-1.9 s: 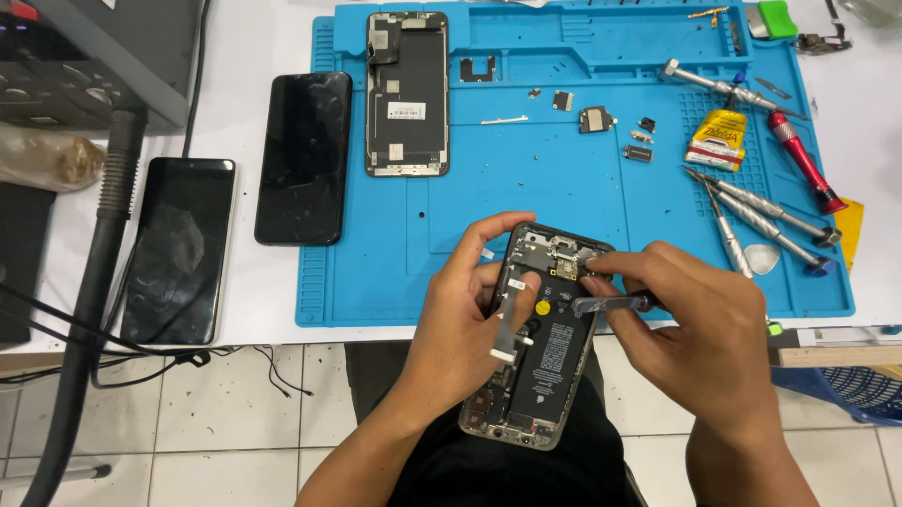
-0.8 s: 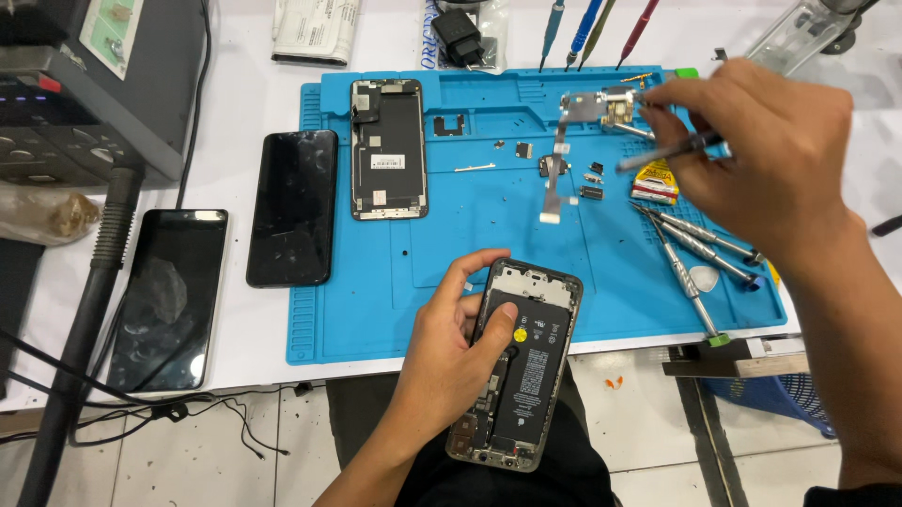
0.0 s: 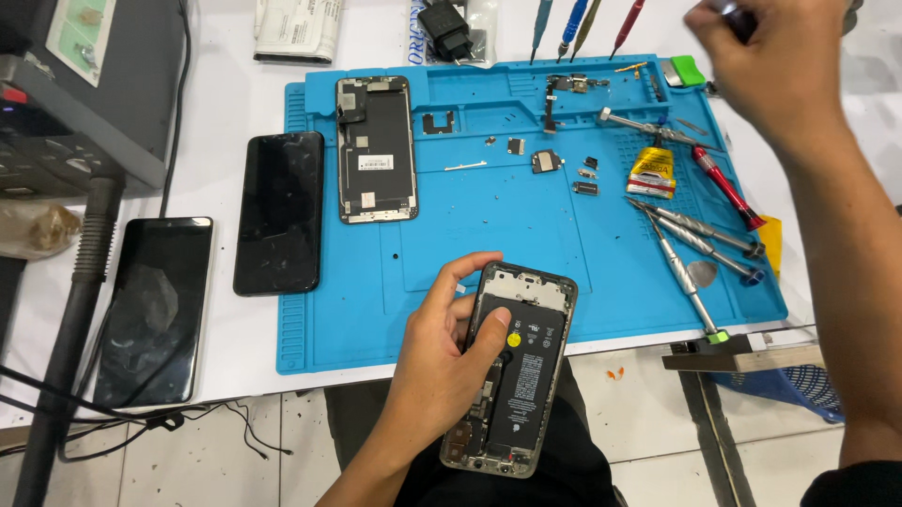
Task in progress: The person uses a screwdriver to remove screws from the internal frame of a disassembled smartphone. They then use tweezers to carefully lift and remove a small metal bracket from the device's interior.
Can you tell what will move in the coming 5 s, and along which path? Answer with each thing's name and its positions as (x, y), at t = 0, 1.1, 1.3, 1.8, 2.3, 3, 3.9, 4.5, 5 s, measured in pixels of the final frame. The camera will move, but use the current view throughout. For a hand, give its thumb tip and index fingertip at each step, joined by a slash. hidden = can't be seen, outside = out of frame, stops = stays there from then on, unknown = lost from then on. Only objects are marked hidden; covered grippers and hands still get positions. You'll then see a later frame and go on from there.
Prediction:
opened smartphone body with battery: (509, 370) (517, 370) (519, 369) (518, 356) (517, 372) (518, 357) (533, 359) (542, 377) (539, 382)
dark metal tweezers: (736, 18) (767, 67) (867, 39) (769, 229) (683, 276) (682, 308) (724, 265) (649, 280) (637, 283)
black flex cable with white sticker: hidden (736, 67) (787, 48) (612, 252) (553, 319) (529, 299) (583, 294) (528, 302) (528, 308)
left hand: (505, 311)/(504, 259) (510, 307)/(502, 256) (513, 305)/(503, 256) (499, 288)/(535, 290) (530, 318)/(529, 342) (506, 307)/(516, 326) (505, 323)/(469, 238) (529, 338)/(513, 264) (531, 341)/(518, 270)
right hand: (696, 10)/(706, 17) (759, 76)/(757, 64) (842, 39)/(838, 23) (674, 255)/(637, 236) (587, 306)/(553, 321) (593, 292)/(587, 275) (638, 287)/(630, 278) (563, 287)/(574, 288) (559, 294)/(574, 297)

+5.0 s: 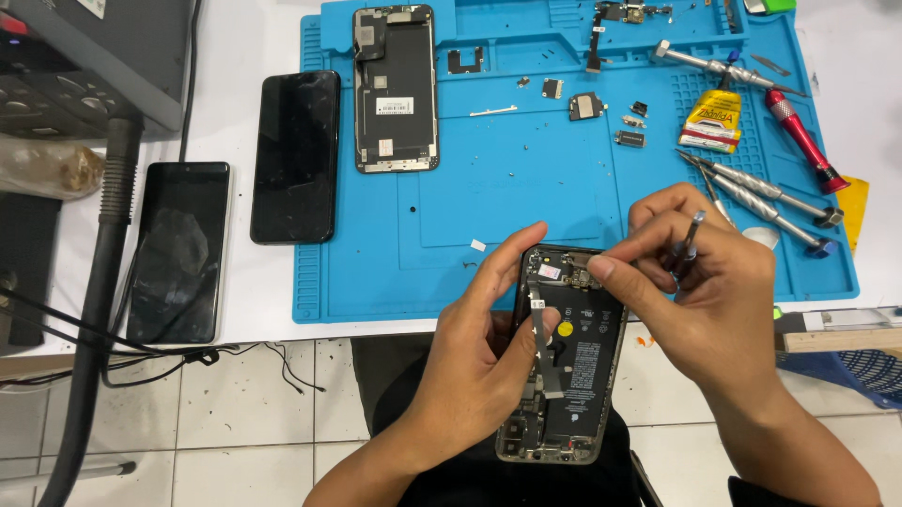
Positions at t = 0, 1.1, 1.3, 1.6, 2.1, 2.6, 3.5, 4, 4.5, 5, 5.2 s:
opened smartphone body with battery: (561, 353) (558, 356) (559, 355) (566, 351) (591, 390) (596, 401) (594, 408) (594, 412) (590, 418) stops
dark metal tweezers: (686, 249) (654, 232) (647, 261) (676, 291) (668, 313) (657, 321) (663, 323) (659, 333) (667, 334) stops
black flex cable with white sticker: (555, 272) (558, 280) (555, 280) (545, 268) (548, 314) (544, 327) (542, 334) (542, 343) (538, 351) (543, 349) (545, 349)
left hand: (555, 309)/(547, 229) (556, 320)/(553, 241) (554, 322)/(549, 240) (551, 314)/(530, 232) (549, 302)/(563, 288) (547, 311)/(553, 305) (537, 322)/(546, 316) (538, 332)/(540, 321) (523, 341)/(549, 316) (527, 328)/(526, 328) (526, 326)/(505, 350)
right hand: (592, 257)/(609, 262) (585, 267)/(621, 272) (599, 265)/(584, 258) (601, 312)/(602, 274) (593, 336)/(579, 329) (589, 352)/(584, 353) (588, 355)/(565, 342) (588, 363)/(608, 374) (593, 367)/(624, 390) (590, 370)/(579, 367) (588, 369)/(595, 378)

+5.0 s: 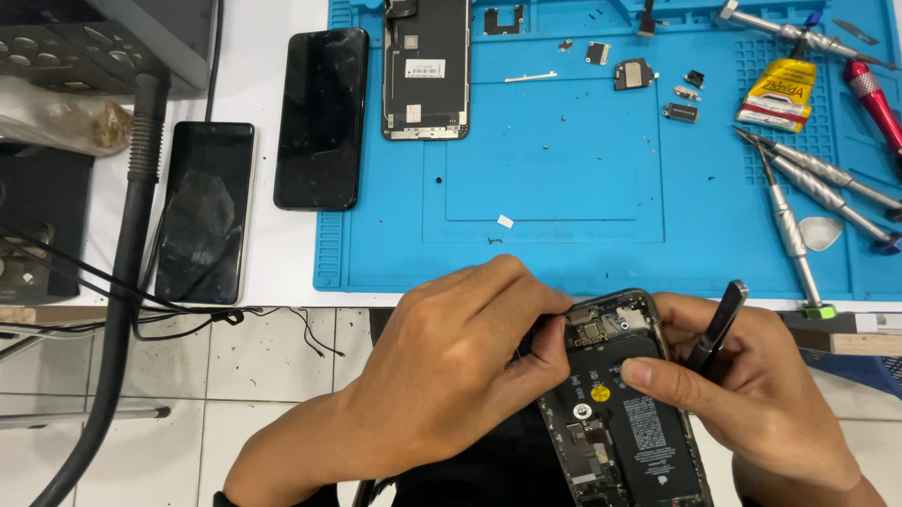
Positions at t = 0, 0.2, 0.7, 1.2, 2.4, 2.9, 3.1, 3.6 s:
opened smartphone body with battery: (617, 410) (617, 409) (621, 412) (617, 413) (616, 414) (633, 402) (630, 391) (613, 380)
dark metal tweezers: (715, 332) (714, 332) (718, 337) (709, 347) (721, 345) (743, 297) stops
black flex cable with white sticker: (575, 334) (577, 333) (585, 336) (590, 334) (587, 333) (571, 314) (569, 302) (565, 291)
left hand: (559, 310)/(558, 310) (558, 308)/(534, 332) (561, 319)/(555, 318) (566, 320)/(537, 344) (578, 316)/(594, 302) (579, 267)/(605, 294) (550, 271)/(589, 255) (587, 307)/(604, 259)
right hand: (620, 358)/(608, 354) (618, 356)/(624, 366) (619, 356)/(635, 374) (612, 358)/(599, 350) (615, 355)/(597, 344) (639, 344)/(605, 293) (638, 335)/(603, 289) (630, 327)/(599, 286)

